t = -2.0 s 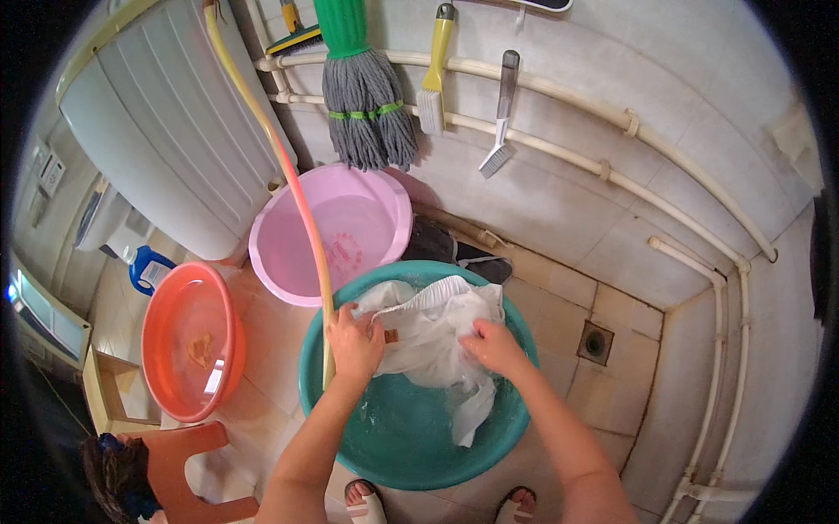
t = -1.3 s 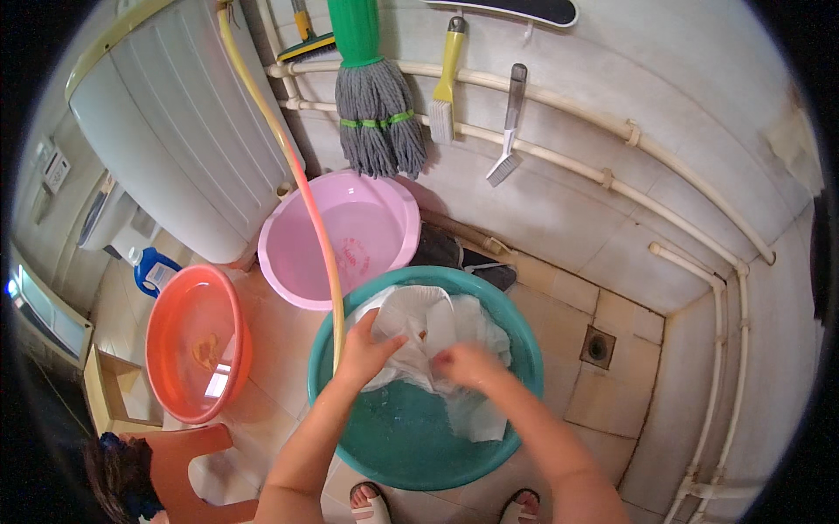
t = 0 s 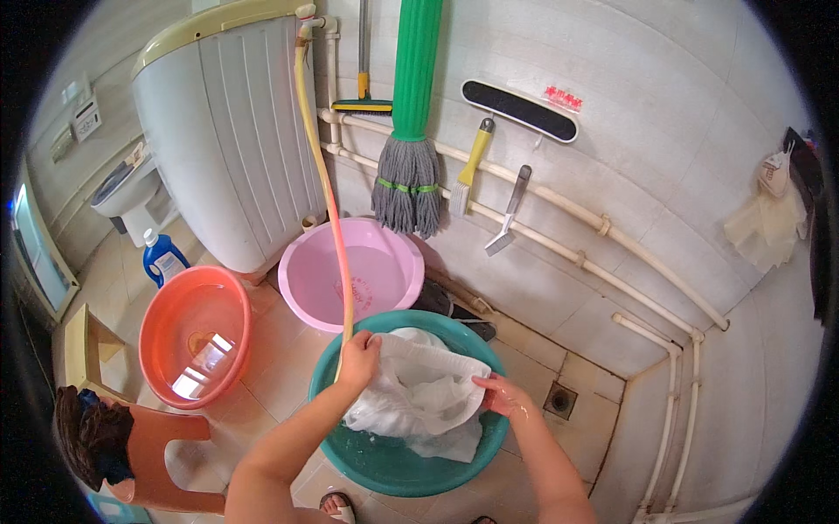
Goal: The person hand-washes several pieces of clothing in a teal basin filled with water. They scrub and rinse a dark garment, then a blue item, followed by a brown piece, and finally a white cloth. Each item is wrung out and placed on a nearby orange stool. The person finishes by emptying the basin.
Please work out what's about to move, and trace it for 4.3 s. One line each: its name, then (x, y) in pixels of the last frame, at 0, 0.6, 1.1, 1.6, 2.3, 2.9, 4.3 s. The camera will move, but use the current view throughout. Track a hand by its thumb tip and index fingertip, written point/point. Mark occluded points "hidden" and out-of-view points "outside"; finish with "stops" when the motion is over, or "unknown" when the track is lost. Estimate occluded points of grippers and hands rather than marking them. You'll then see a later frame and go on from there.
white garment: (417, 390) (429, 371) (417, 392) (421, 396) (412, 308) (445, 314) (406, 430)
left hand: (376, 341)/(373, 347) (369, 323)/(363, 303) (390, 413)/(413, 382) (395, 400)/(395, 400) (431, 387)/(368, 302) (371, 331)/(383, 328) (402, 456)/(381, 428)
right hand: (474, 378)/(468, 372) (527, 342)/(534, 339) (435, 415)/(429, 391) (446, 399)/(450, 389) (415, 242)/(424, 212) (530, 234)/(533, 216) (423, 413)/(421, 396)

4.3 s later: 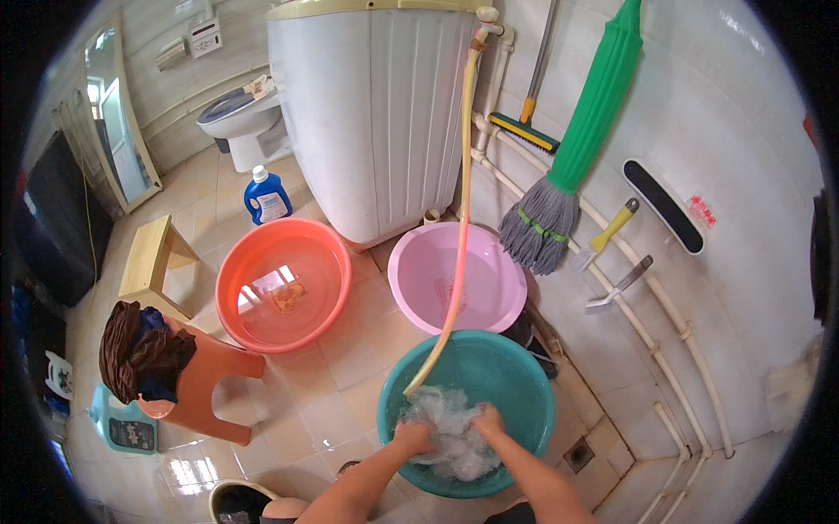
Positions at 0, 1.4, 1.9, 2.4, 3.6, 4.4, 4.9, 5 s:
white garment: (450, 432) (499, 403) (452, 384) (151, 293) (129, 338) (128, 335) (116, 343) (119, 343)
left hand: (437, 453)/(429, 423) (472, 388)/(480, 377) (418, 364)/(435, 357) (87, 308)/(104, 280) (139, 369)/(110, 380) (130, 355)/(94, 353) (181, 332)/(128, 298) (222, 336)/(188, 299)
right hand: (471, 423)/(475, 407) (513, 394)/(502, 371) (472, 376)/(446, 368) (447, 378)/(440, 374) (435, 397)/(431, 390) (469, 410)/(468, 405) (443, 433)/(452, 412) (444, 439)/(449, 414)

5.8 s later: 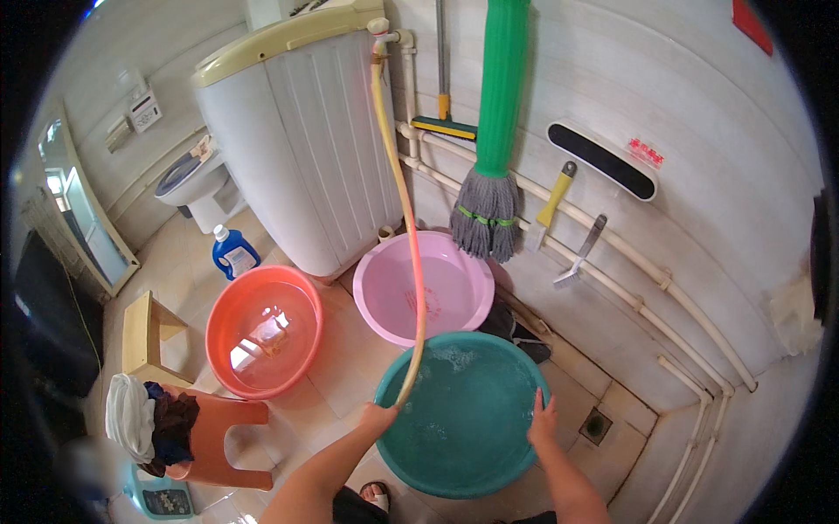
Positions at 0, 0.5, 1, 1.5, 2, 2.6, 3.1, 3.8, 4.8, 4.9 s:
teal plastic basin: (461, 414) (463, 414) (460, 415) (471, 416) (490, 417) (501, 415) (510, 412) (508, 408) (494, 416) (495, 415)
yellow and pink rubber hose: (412, 233) (409, 216) (393, 225) stops
left hand: (397, 410)/(375, 405) (359, 364)/(356, 361) (396, 388)/(379, 387) (394, 405)/(381, 401) (414, 406)/(400, 403) (447, 403)/(432, 396) (469, 396)/(457, 389) (459, 379)/(451, 371) (421, 429)/(414, 427) (424, 428)/(417, 425)
right hand: (532, 419)/(544, 392) (541, 426)/(545, 390) (543, 424)/(555, 396) (546, 419)/(556, 392) (550, 415)/(564, 390) (552, 417)/(568, 392) (558, 427)/(575, 401) (555, 428)/(575, 404) (566, 421)/(581, 393) (566, 424)/(583, 396)

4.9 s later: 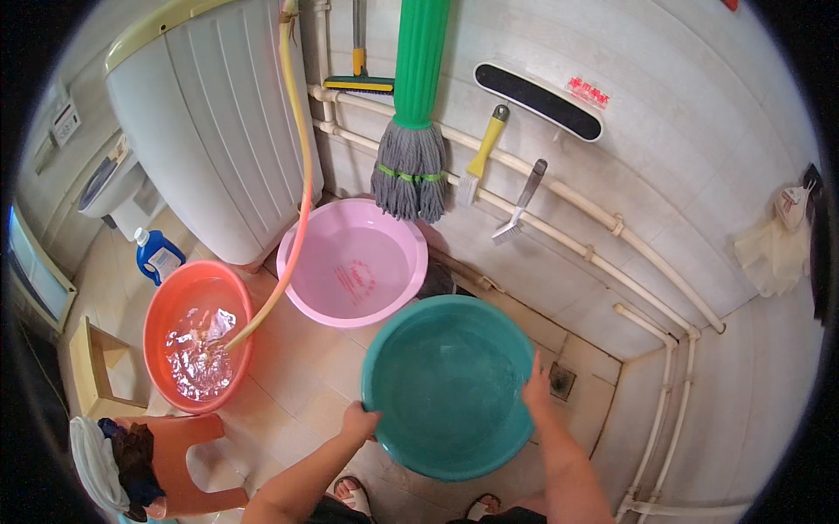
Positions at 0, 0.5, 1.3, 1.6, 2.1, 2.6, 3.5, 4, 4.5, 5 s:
teal plastic basin: (451, 388) (482, 373) (456, 371) (457, 366) (511, 358) (528, 361) (384, 398) (373, 407) (367, 408) (376, 408)
yellow and pink rubber hose: (308, 199) (308, 199) (308, 199) (308, 199) (308, 199) (308, 199) (308, 199) (306, 184) (319, 179) (378, 197)
left hand: (379, 412)/(371, 411) (457, 383)/(443, 379) (497, 385)/(488, 361) (521, 403)/(513, 385) (534, 446)/(542, 429) (529, 458)/(534, 447) (319, 457)/(309, 458) (250, 349)/(240, 336) (263, 320)/(258, 310) (390, 357)/(384, 344)
right hand: (528, 383)/(540, 353) (528, 394)/(546, 376) (497, 400)/(507, 389) (475, 387)/(485, 376) (507, 387)/(515, 384) (526, 377)/(522, 380) (465, 361)/(473, 361) (453, 367)/(459, 364) (445, 368)/(449, 366) (455, 368)/(464, 356)

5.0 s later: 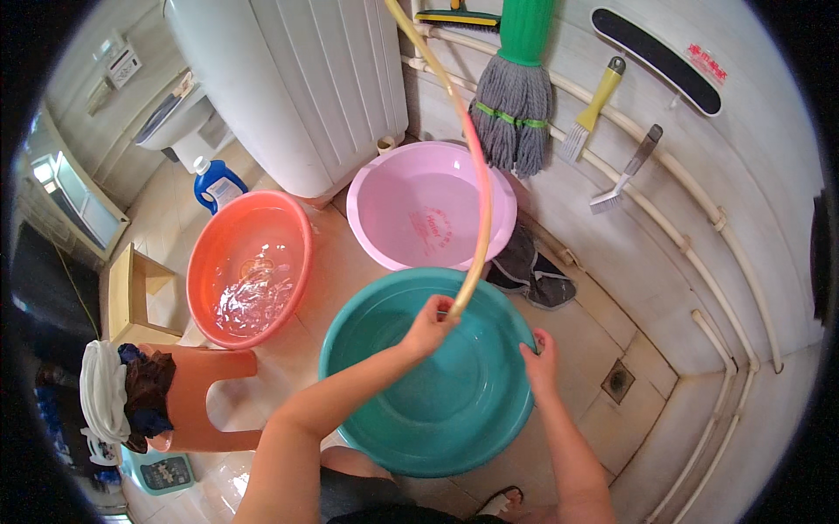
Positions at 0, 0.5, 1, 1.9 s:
teal plastic basin: (427, 372) (448, 372) (440, 370) (458, 360)
yellow and pink rubber hose: (472, 138) (433, 140) stops
left hand: (457, 319)/(453, 303) (436, 322)/(438, 312) (376, 328)/(378, 318) (478, 371)/(449, 314)
right hand: (523, 344)/(535, 332) (530, 349)/(541, 328) (533, 348)/(546, 327) (523, 391)/(552, 349)

